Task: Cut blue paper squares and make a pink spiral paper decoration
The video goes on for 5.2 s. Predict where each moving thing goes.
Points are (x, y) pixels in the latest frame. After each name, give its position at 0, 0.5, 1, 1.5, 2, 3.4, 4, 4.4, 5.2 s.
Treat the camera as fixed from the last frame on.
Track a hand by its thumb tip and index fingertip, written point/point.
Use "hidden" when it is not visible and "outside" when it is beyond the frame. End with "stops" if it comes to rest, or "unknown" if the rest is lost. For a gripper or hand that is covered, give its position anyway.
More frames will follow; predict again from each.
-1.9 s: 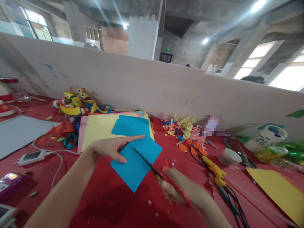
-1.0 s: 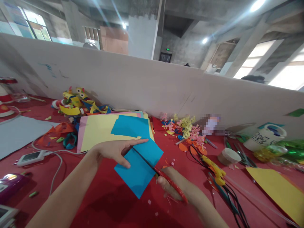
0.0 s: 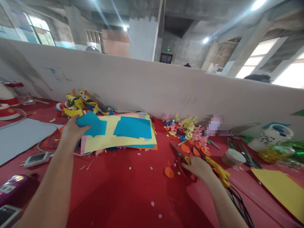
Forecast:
small blue paper sheet: (109, 155) (79, 147) stops
small blue paper sheet: (127, 127) (127, 127) (131, 127) (122, 121) (158, 150) (158, 159) (158, 160) stops
right hand: (183, 162)/(188, 164) (183, 154)/(187, 154) (171, 154)/(171, 158) (168, 153)/(168, 153) (165, 153)/(166, 150) (163, 159)/(165, 149) (163, 160)/(164, 149) stops

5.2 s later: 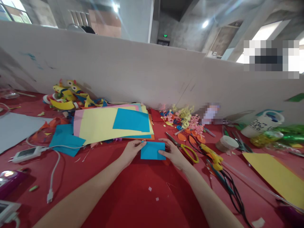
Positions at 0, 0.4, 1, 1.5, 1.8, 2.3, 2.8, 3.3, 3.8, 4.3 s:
small blue paper sheet: (153, 151) (153, 152) (158, 164) (152, 158) (151, 156) (152, 149) (155, 154) (154, 159) (145, 149) (136, 141)
left hand: (147, 142)/(146, 148) (147, 143)/(144, 148) (155, 154)/(154, 158) (149, 147)/(148, 151) (147, 144)/(147, 148) (146, 143)/(145, 145) (148, 142)/(152, 140) (147, 162)/(155, 138) (141, 149)/(148, 134) (130, 143)/(139, 126)
right hand: (159, 151)/(159, 141) (159, 152)/(159, 141) (155, 151)/(155, 152) (158, 149)/(160, 152) (160, 147)/(162, 151) (163, 143)/(165, 148) (159, 153)/(160, 152) (163, 145)/(161, 139) (178, 149)/(184, 148) (179, 150)/(181, 151)

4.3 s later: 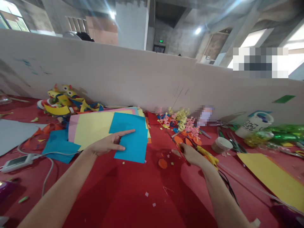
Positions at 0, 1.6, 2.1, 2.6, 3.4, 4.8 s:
scissors with red and yellow handles: (181, 149) (158, 166) (157, 166) (156, 167) (152, 168) (152, 170)
small blue paper sheet: (133, 146) (125, 156) (124, 155) (123, 155) (128, 161) (131, 164)
left hand: (126, 148)/(135, 130) (117, 156)/(135, 135) (115, 155)/(135, 135) (114, 156)/(133, 135) (119, 164)/(137, 138) (122, 169)/(142, 141)
right hand: (175, 153)/(178, 154) (159, 170)/(168, 179) unknown

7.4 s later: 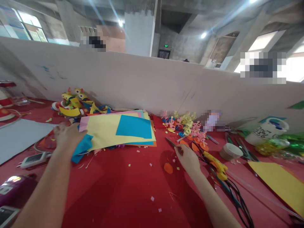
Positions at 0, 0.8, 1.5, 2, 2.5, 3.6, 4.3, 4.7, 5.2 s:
large blue paper sheet: (134, 127) (144, 132) (158, 148) (153, 146) (159, 158) (160, 162) (162, 166) (164, 171) (160, 163)
left hand: (92, 126)/(88, 124) (130, 132)/(128, 120) (145, 147)/(146, 143) (148, 146)/(152, 146) (153, 152)/(156, 150) (153, 155)/(158, 154) (156, 156)/(159, 156) (156, 159)/(161, 159) (152, 153)/(157, 153)
right hand: (176, 148)/(176, 148) (170, 147)/(171, 142) (173, 144)/(173, 138) (152, 164)/(150, 149) (166, 147)/(164, 143) (164, 149)/(166, 149) (169, 145)/(167, 148) (173, 144)/(169, 148) (166, 148)/(169, 157)

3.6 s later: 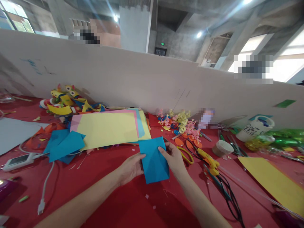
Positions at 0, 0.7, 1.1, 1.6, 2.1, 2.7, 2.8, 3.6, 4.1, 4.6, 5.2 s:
large blue paper sheet: (154, 160) (156, 165) (157, 169) (154, 162) (151, 156) (148, 151) (147, 150) (142, 151) (145, 154) (152, 167) (154, 173)
left hand: (147, 154)/(153, 153) (150, 154)/(153, 155) (150, 157)/(155, 157) (147, 152)/(151, 152) (145, 149)/(149, 148) (141, 145)/(145, 144) (140, 145)/(144, 143) (139, 144)/(139, 142) (141, 147)/(142, 146) (148, 156)/(150, 154) (151, 162)/(153, 160)
right hand: (159, 147)/(160, 148) (164, 144)/(161, 147) (167, 142)/(163, 147) (161, 146)/(164, 155) (160, 148)/(168, 158) (159, 149)/(163, 157) (159, 148)/(162, 156) (158, 153)/(159, 161) (157, 151)/(156, 152) (158, 148)/(159, 151) (160, 148)/(160, 153)

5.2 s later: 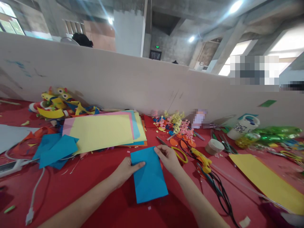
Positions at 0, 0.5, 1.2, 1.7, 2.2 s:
large blue paper sheet: (149, 175) (145, 162) (142, 171) (141, 166) (145, 167)
left hand: (146, 163)/(148, 162) (141, 154)/(143, 153) (141, 158)/(142, 155) (139, 152)/(140, 151) unknown

